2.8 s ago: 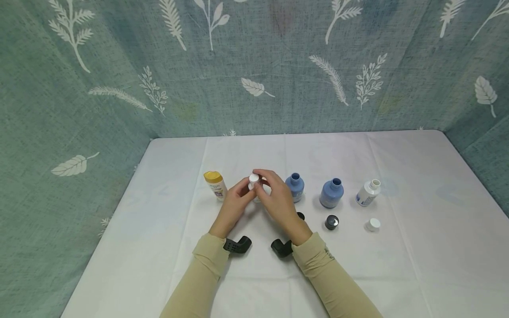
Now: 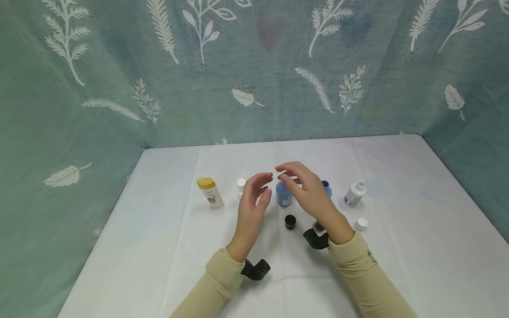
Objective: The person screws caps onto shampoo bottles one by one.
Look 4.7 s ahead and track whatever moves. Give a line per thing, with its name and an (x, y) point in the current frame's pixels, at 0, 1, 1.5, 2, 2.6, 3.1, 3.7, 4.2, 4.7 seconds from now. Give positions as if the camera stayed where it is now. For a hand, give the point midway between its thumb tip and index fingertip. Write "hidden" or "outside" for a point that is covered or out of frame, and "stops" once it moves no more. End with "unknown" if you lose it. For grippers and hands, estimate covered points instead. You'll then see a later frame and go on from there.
black bottle cap: (290, 222) (290, 222) (287, 222) (287, 220) (290, 197) (289, 188) (282, 175) (283, 173) (277, 178)
left hand: (259, 181) (273, 183) (278, 184) (276, 184) (271, 183) stops
right hand: (269, 172) (279, 209) (275, 225) (275, 220) (278, 199) (278, 187) (273, 174) (271, 170) (266, 177)

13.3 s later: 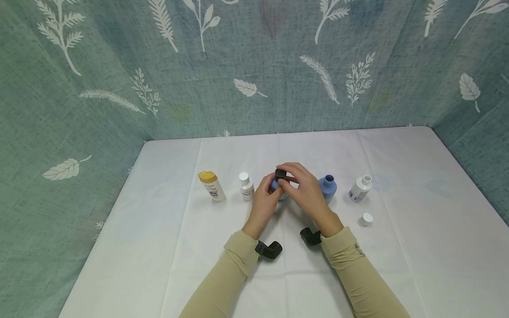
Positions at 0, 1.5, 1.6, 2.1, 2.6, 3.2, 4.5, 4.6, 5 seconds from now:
left hand: (274, 178) (274, 179) (273, 179) (275, 178) (274, 178) (274, 178) (281, 171) (285, 173) (307, 182)
right hand: (269, 174) (268, 174) (268, 174) (268, 174) (269, 173) (269, 173) (293, 157) (297, 157) (319, 174)

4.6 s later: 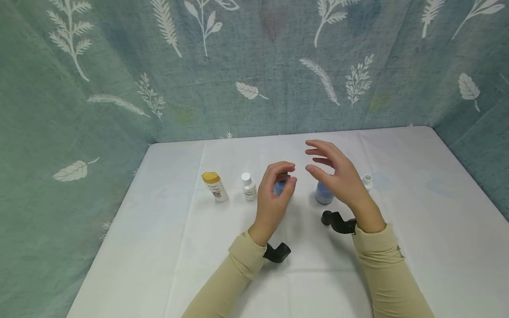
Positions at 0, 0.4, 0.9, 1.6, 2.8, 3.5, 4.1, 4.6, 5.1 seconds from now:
black bottle cap: (327, 217) (327, 217) (327, 217) (326, 217) (331, 206) (336, 178) (324, 169) (321, 174) (320, 173)
blue shampoo bottle: (324, 193) (324, 193) (324, 193) (328, 185) (318, 184) stops
left hand: (285, 172) (307, 180) (313, 179) (321, 180) (313, 177) stops
right hand: (297, 157) (319, 173) (329, 193) (314, 212) (319, 202) (322, 174) (313, 167) (309, 172) (310, 174)

